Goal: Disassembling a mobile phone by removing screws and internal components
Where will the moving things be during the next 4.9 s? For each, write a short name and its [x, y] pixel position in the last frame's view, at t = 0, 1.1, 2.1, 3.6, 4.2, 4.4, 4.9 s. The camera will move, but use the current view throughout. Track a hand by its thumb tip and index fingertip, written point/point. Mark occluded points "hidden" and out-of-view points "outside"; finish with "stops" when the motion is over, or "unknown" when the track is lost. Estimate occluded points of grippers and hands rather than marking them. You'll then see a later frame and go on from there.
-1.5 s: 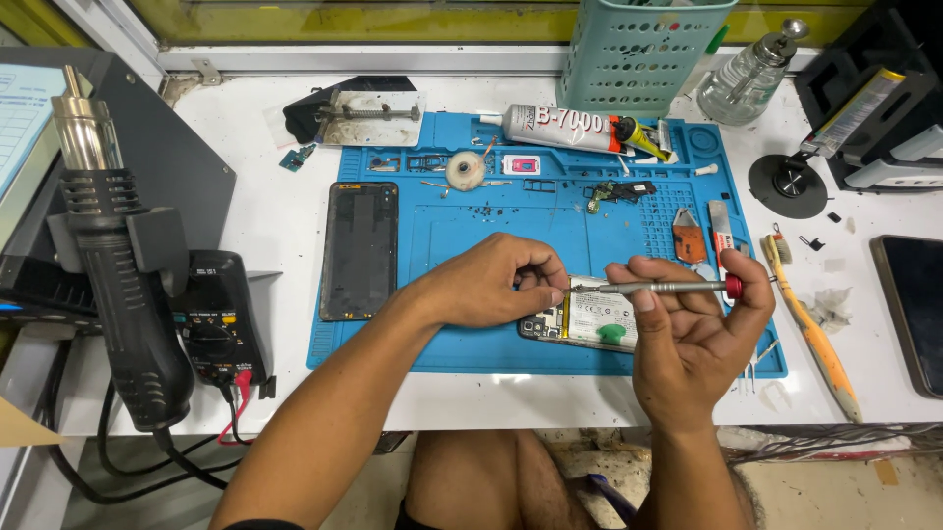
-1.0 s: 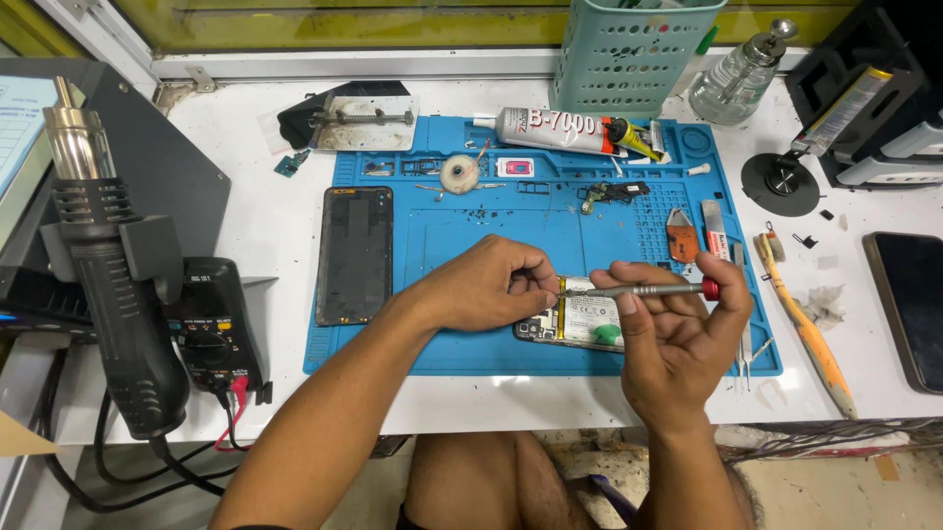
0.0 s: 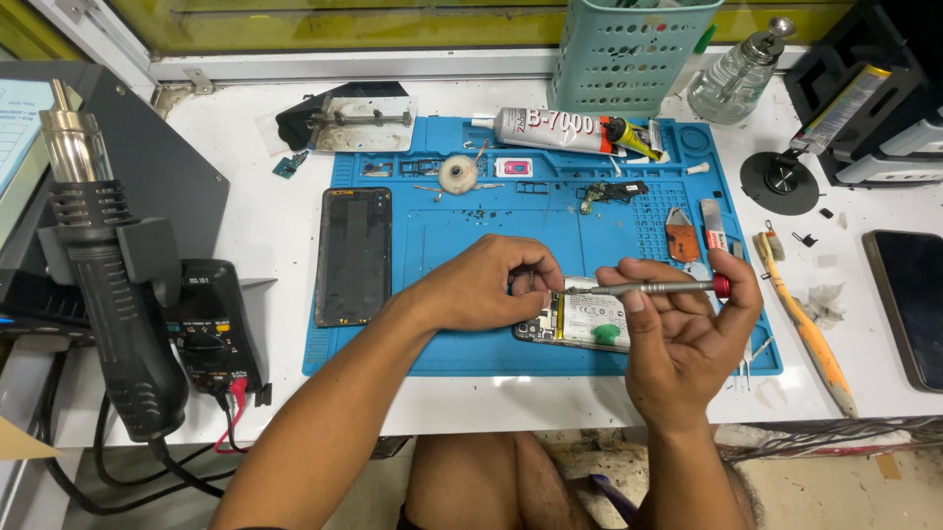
left hand: [535, 300]/[559, 294] [552, 305]/[551, 306] [550, 298]/[547, 302] [565, 301]/[570, 297] stops

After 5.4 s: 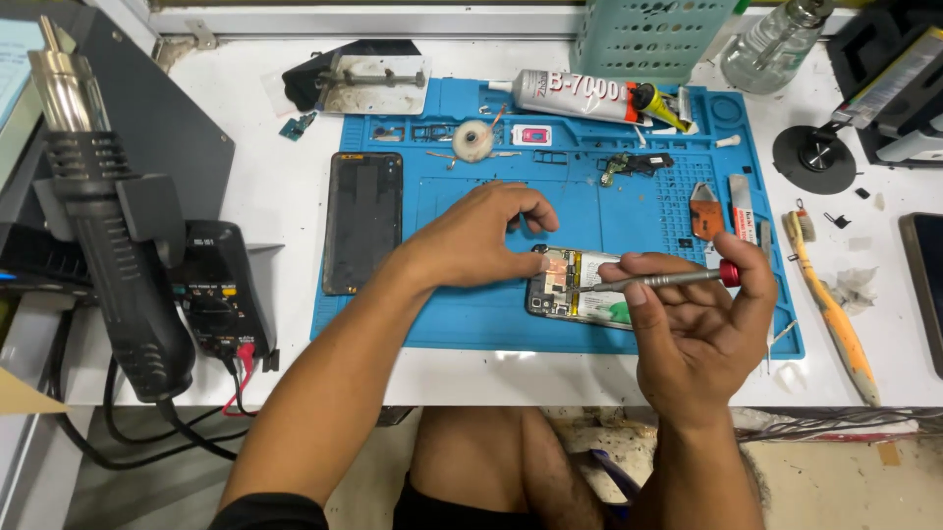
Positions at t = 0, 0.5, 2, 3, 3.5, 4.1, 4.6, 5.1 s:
silver precision screwdriver with red cap: [659, 280] [608, 279] [607, 281] [604, 285] [605, 286] [605, 287] [594, 292] [557, 288]
left hand: [543, 265]/[551, 234] [532, 285]/[547, 242] stops
right hand: [638, 287]/[715, 242] [587, 290]/[638, 232] [584, 293]/[630, 241] [579, 301]/[627, 248] [581, 302]/[627, 250] [580, 301]/[625, 250] [573, 307]/[615, 259] [531, 308]/[546, 269]

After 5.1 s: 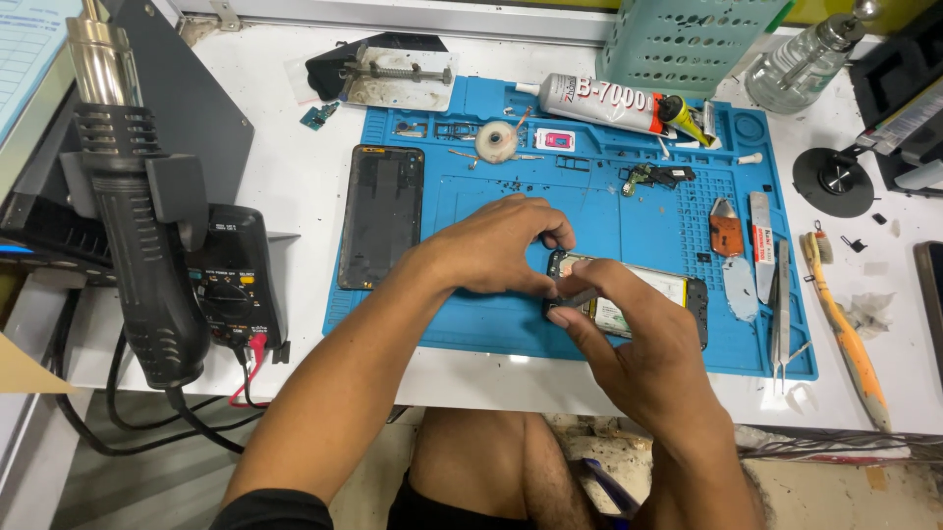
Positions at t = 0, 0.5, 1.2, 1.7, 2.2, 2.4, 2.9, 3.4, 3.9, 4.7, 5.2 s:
silver precision screwdriver with red cap: [584, 296] [597, 279] [596, 282] [610, 284] [618, 283] [661, 276] [692, 271] [698, 269] [708, 274] [723, 278] [722, 278]
left hand: [552, 294]/[565, 255] [556, 296]/[565, 255] [552, 295]/[571, 260] [552, 295]/[565, 254] [566, 296]/[569, 256] [586, 280]/[591, 275] [598, 292]/[609, 283] [609, 282]/[606, 282] [599, 263]/[601, 273] [606, 256]/[614, 267] [606, 257]/[614, 268]
right hand: [555, 315]/[573, 276] [556, 300]/[600, 254] [583, 304]/[606, 242] [563, 305]/[618, 264] [589, 302]/[630, 244] [636, 280]/[706, 234] [672, 264]/[744, 234] [680, 265]/[754, 235] [689, 269]/[776, 250] [706, 271]/[795, 261] [702, 273]/[792, 263]

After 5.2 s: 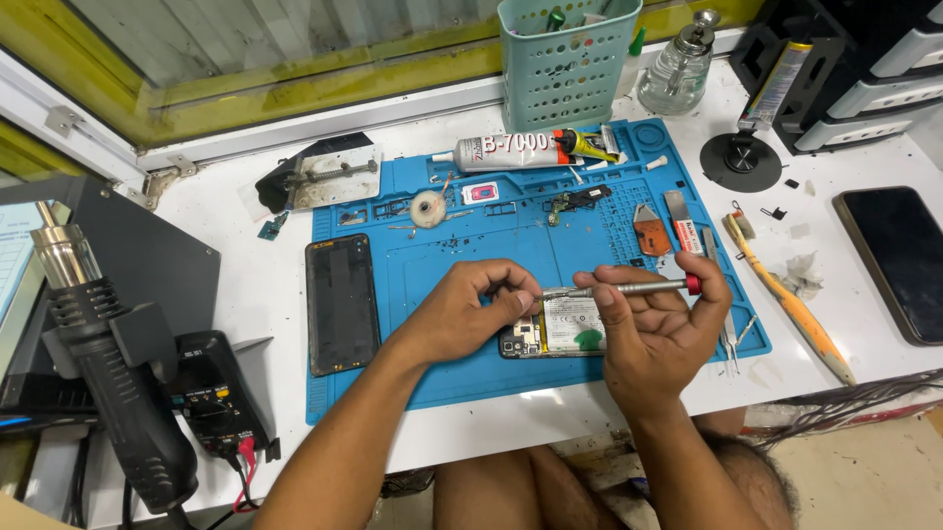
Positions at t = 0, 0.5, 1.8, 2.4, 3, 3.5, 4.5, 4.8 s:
silver precision screwdriver with red cap: [622, 290] [586, 283] [516, 253] [518, 241] [511, 252] [523, 246] [567, 222] [567, 222]
left hand: [529, 293]/[541, 300] [472, 290]/[481, 298] [490, 295]/[469, 311] [495, 299]/[466, 313] [493, 296]/[475, 309] [493, 294]/[489, 292] [503, 269]/[512, 260] [503, 264]/[509, 260]
right hand: [605, 289]/[673, 263] [562, 289]/[610, 252] [491, 255]/[503, 207] [485, 262]/[505, 207] [504, 265]/[501, 213] [508, 270]/[516, 206] [544, 226]/[593, 167] [543, 226]/[592, 169]

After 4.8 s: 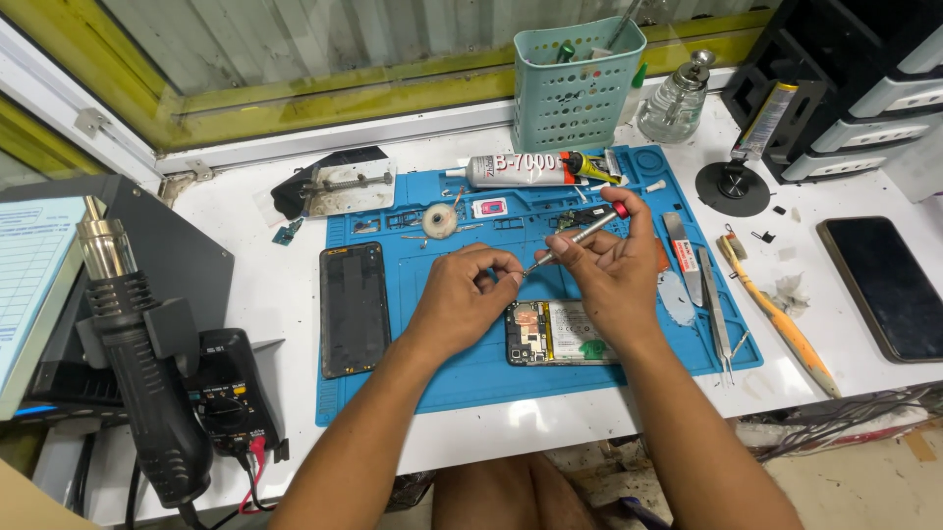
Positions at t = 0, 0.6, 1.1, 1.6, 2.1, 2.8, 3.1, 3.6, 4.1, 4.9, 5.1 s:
silver precision screwdriver with red cap: [578, 238] [574, 239] [591, 237] [588, 237] [589, 241] [556, 269] [547, 276] [543, 278] [527, 291] stops
left hand: [516, 276]/[521, 272] [511, 276]/[515, 276] [501, 258]/[512, 278] [502, 259]/[516, 281] [512, 255]/[521, 275] [470, 236]/[496, 254] [470, 233]/[493, 256] [494, 305]/[490, 304] [498, 320]/[488, 315] stops
right hand: [555, 241]/[602, 190] [551, 243]/[598, 193] [577, 237]/[639, 191] [574, 237]/[637, 189] [571, 244]/[634, 194] [528, 287]/[561, 222] [525, 292]/[546, 231] [529, 291]/[546, 233] [517, 311]/[521, 245] [509, 311]/[529, 251] [522, 305]/[526, 251]

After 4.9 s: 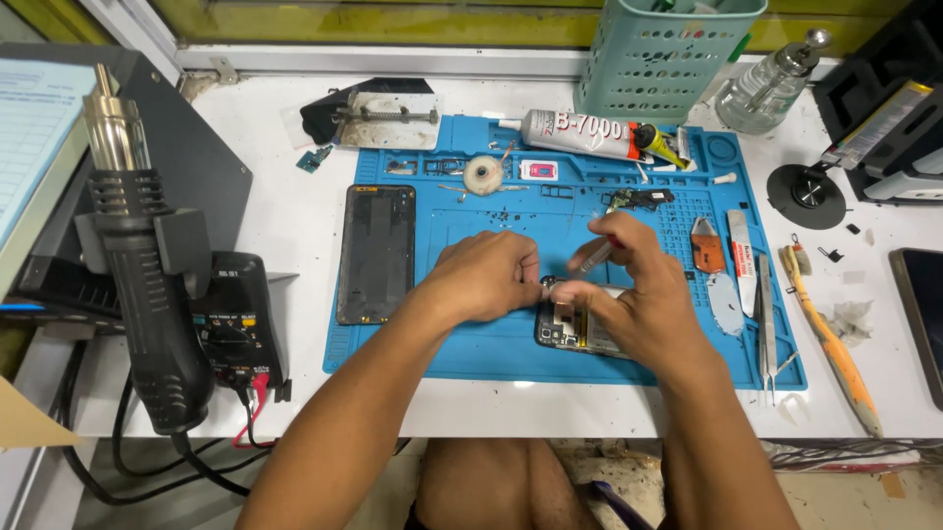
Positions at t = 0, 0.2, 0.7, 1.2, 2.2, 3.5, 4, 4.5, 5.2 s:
silver precision screwdriver with red cap: [586, 262] [586, 261] [617, 239] [645, 231] [827, 312] [869, 333] [868, 337] [856, 334] [799, 297]
left hand: [533, 289]/[524, 292] [537, 288]/[530, 286] [562, 288]/[561, 279] [567, 265]/[574, 262] [702, 283]/[683, 313] [702, 312]/[706, 300] [707, 313]/[711, 297] [708, 331]/[718, 285] [687, 363]/[696, 338]
right hand: [556, 285]/[594, 223] [570, 281]/[590, 222] [589, 251]/[637, 184] [618, 234]/[686, 175] [795, 308]/[874, 265] [827, 323]/outside [811, 325]/outside [802, 323]/[933, 312] [761, 294]/[835, 256]

